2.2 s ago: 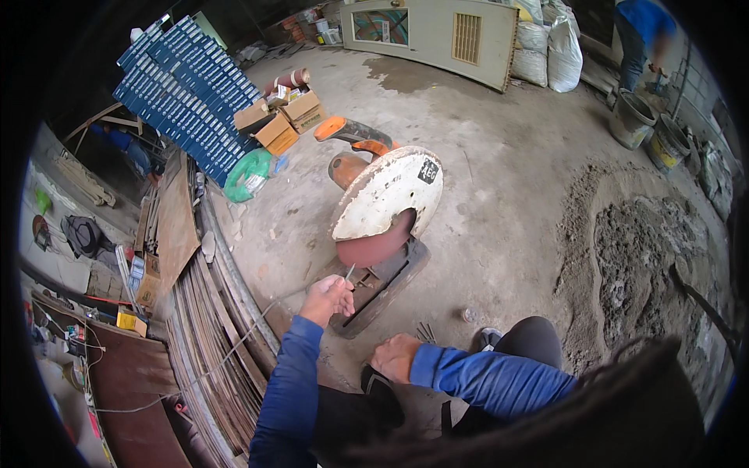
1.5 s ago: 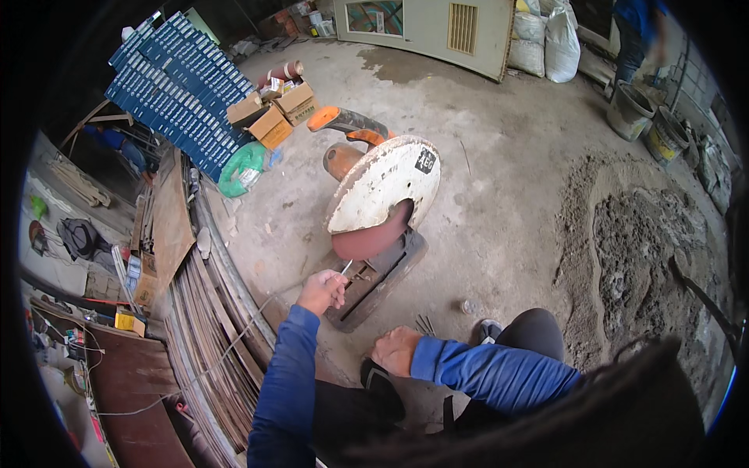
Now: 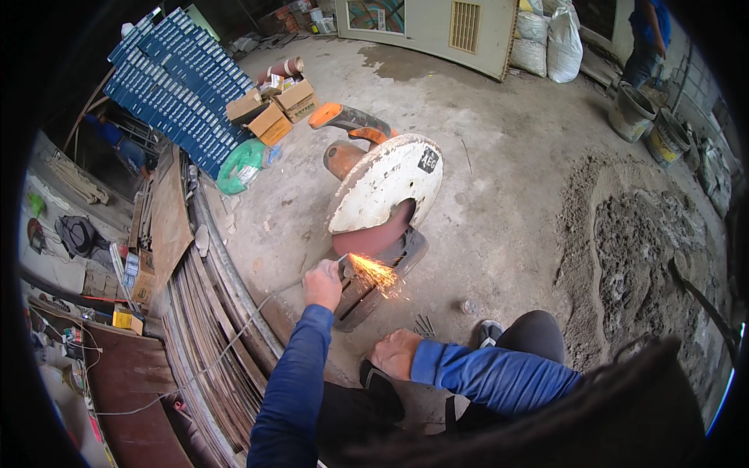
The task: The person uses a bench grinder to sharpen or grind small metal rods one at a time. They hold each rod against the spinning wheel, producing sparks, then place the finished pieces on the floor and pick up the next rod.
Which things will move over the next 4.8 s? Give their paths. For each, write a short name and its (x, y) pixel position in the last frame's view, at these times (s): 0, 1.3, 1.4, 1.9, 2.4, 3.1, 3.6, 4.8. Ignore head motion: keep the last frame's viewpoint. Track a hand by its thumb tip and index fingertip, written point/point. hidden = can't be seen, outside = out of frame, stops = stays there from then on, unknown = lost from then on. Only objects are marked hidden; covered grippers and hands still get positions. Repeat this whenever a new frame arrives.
small metal rod: (341, 260) (345, 269) (348, 274) (347, 276) (344, 269) (343, 264) (341, 261) (348, 266)
left hand: (335, 263)/(333, 268) (337, 274)/(339, 280) (338, 280)/(341, 285) (340, 282)/(341, 278) (337, 277)/(345, 282) (337, 273)/(341, 275) (336, 266)/(334, 269) (341, 278)/(345, 279)

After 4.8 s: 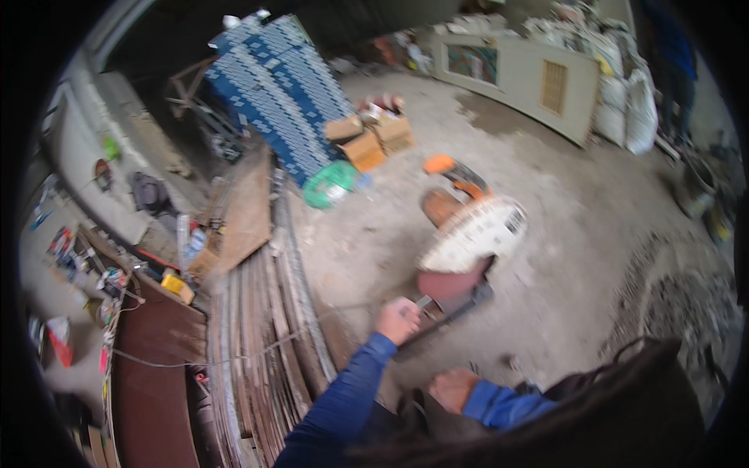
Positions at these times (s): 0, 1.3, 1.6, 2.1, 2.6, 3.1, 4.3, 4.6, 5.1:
left hand: (413, 311)/(416, 312) (415, 310)/(416, 310) (409, 303)/(412, 309) (412, 303)/(413, 307) (410, 300)/(408, 306) (410, 298)/(406, 304) (412, 297)/(405, 300) (413, 297)/(404, 300) (412, 305)/(418, 316)

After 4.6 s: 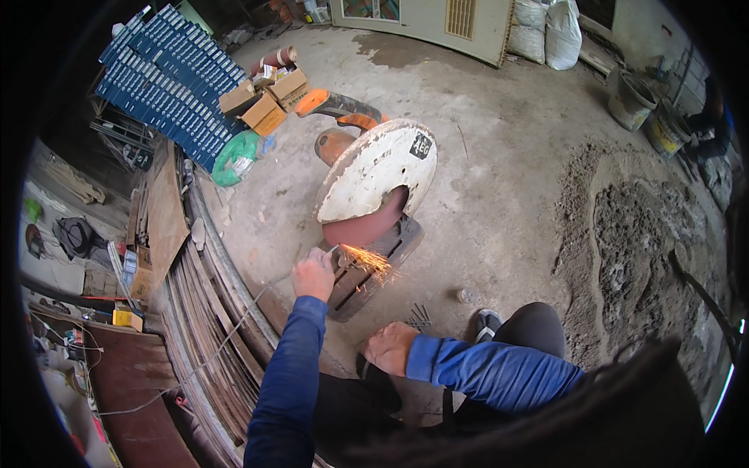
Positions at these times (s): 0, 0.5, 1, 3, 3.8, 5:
small metal rod: (332, 249) (336, 259) (339, 258) hidden (413, 273) (333, 245)
left hand: (329, 254)/(322, 260) (324, 265)/(335, 276) (333, 265)/(336, 270) (451, 294)/(440, 292) (404, 279)/(408, 289) (327, 250)/(323, 257)

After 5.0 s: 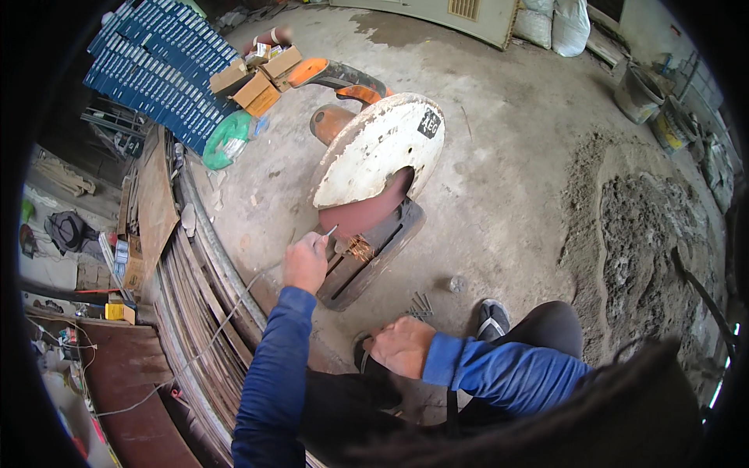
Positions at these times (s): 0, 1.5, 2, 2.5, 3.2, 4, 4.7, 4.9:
left hand: (324, 238)/(319, 244) (320, 251)/(322, 253) (319, 243)/(320, 248) (318, 241)/(319, 246) (315, 241)/(313, 246) (318, 251)/(323, 260) (318, 239)/(315, 242) (319, 238)/(315, 241)

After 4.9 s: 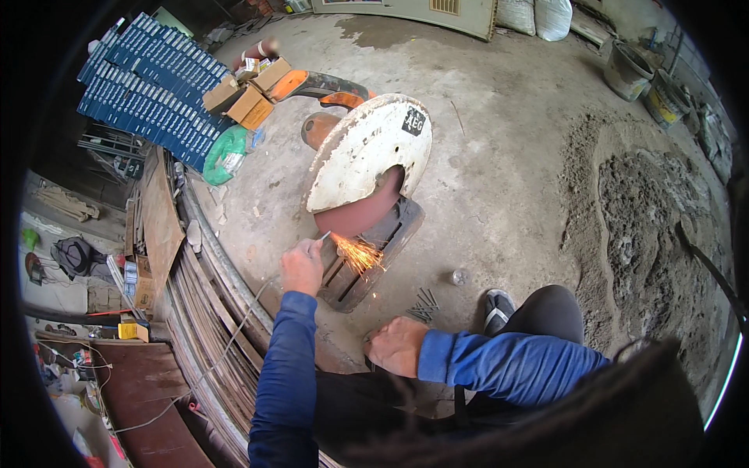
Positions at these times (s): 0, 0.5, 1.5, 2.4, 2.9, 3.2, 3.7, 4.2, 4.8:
small metal rod: (324, 236) (324, 236) (334, 249) (327, 242) (326, 237) (325, 237) (324, 237) (322, 238) (326, 245)
left hand: (318, 242)/(315, 246) (316, 240)/(313, 246) (325, 257)/(327, 257) (320, 250)/(319, 255) (321, 243)/(316, 249) (319, 243)/(314, 248) (318, 241)/(313, 245) (318, 244)/(313, 248) (316, 250)/(322, 260)

